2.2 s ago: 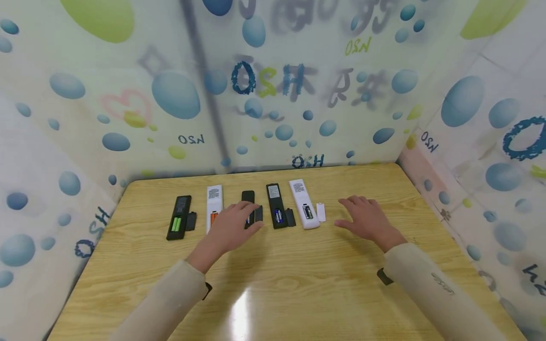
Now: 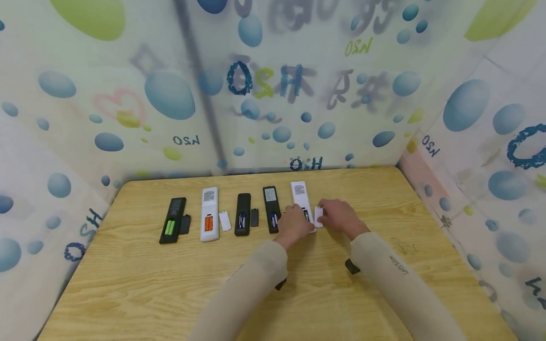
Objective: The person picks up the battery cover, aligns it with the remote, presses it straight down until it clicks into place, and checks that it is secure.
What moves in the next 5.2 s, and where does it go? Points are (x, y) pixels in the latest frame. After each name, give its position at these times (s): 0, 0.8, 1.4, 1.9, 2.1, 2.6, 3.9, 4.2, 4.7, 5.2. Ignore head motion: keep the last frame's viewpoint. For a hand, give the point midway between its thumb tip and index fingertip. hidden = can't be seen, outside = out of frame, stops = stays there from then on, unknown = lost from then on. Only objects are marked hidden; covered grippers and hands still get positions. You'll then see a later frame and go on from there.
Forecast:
white remote with black batteries: (302, 205) (308, 203) (309, 206) (309, 207) (310, 209) (307, 207) (278, 218) stops
white battery cover: (318, 217) (325, 218) (329, 219) (329, 221) (329, 221) (328, 219) (305, 231) (302, 233) (297, 236) (284, 237)
left hand: (301, 218) (306, 214) (308, 213) (307, 212) (307, 213) (305, 213) (274, 231) stops
right hand: (315, 214) (323, 211) (326, 211) (326, 212) (326, 212) (325, 212) (301, 222) (298, 225) (294, 228) (281, 229)

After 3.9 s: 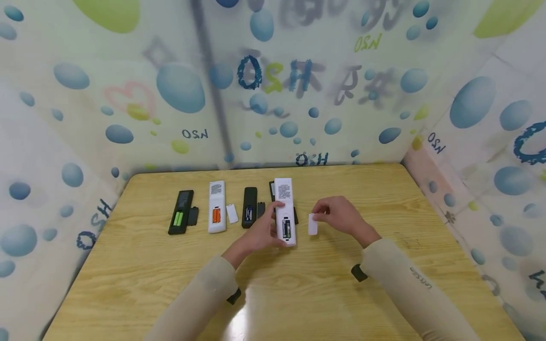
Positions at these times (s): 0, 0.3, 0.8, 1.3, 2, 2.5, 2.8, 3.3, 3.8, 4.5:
white battery cover: (313, 224) (310, 226) (305, 229) (292, 230) (287, 231) stops
right hand: (309, 216) (305, 219) (301, 221) (288, 222) (282, 223) stops

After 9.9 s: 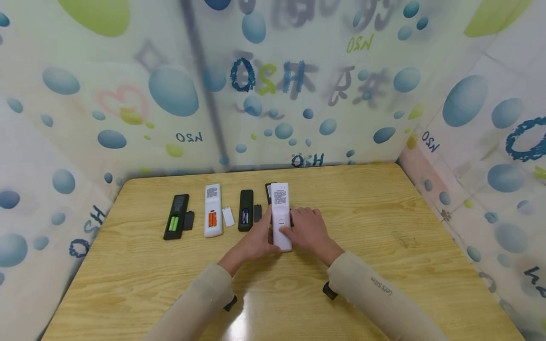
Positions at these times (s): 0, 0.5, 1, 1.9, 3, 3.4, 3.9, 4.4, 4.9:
white remote with black batteries: (281, 216) (283, 217) (291, 213) (322, 207) (337, 205) (335, 208) (333, 209) (327, 205) (327, 205)
white battery cover: (282, 235) (284, 235) (293, 232) (321, 226) (337, 225) (337, 225) (336, 226) (334, 226) hidden
left hand: (274, 224) (274, 225) (282, 222) (310, 216) (329, 216) (330, 220) (327, 221) (317, 215) (293, 209)
right hand: (282, 225) (282, 223) (290, 220) (320, 217) (345, 210) (347, 211) (345, 212) (338, 210) (315, 212)

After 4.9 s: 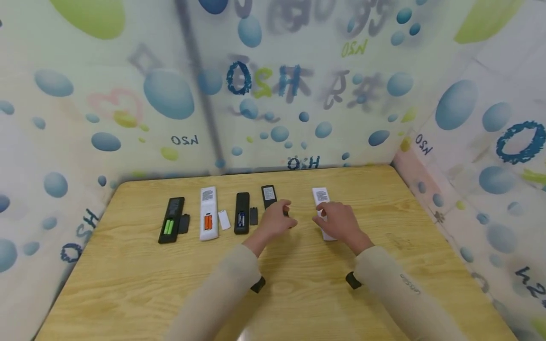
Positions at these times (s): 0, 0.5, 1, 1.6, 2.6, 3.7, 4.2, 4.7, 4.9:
black remote with white label and blue batteries: (270, 199) (270, 199) (271, 206) (270, 206) (269, 206) (273, 205) (278, 205) stops
black battery cover: (286, 219) (286, 219) (286, 219) (285, 219) (288, 219) (293, 222) stops
left hand: (290, 211) (268, 213) (266, 217) (266, 216) (269, 216) (270, 218) (273, 217) (274, 215) (275, 213)
right hand: (311, 215) (295, 219) (286, 218) (279, 216) (284, 214) (290, 215) stops

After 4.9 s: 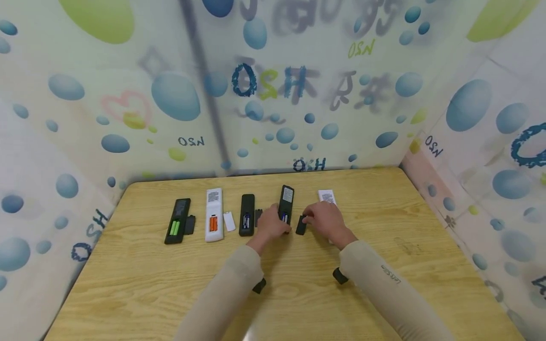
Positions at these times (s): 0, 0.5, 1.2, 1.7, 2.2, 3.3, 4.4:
black remote with white label and blue batteries: (285, 207) (286, 210) (285, 209) (282, 205) (279, 203) (274, 208) (276, 211)
black battery cover: (301, 225) (302, 226) (302, 225) (302, 226) (301, 226) (294, 230) (291, 231)
left hand: (279, 215) (275, 212) (277, 214) (275, 212) (271, 206) (266, 207) (268, 210)
right hand: (299, 217) (300, 218) (300, 218) (300, 218) (297, 218) (289, 222) (286, 223)

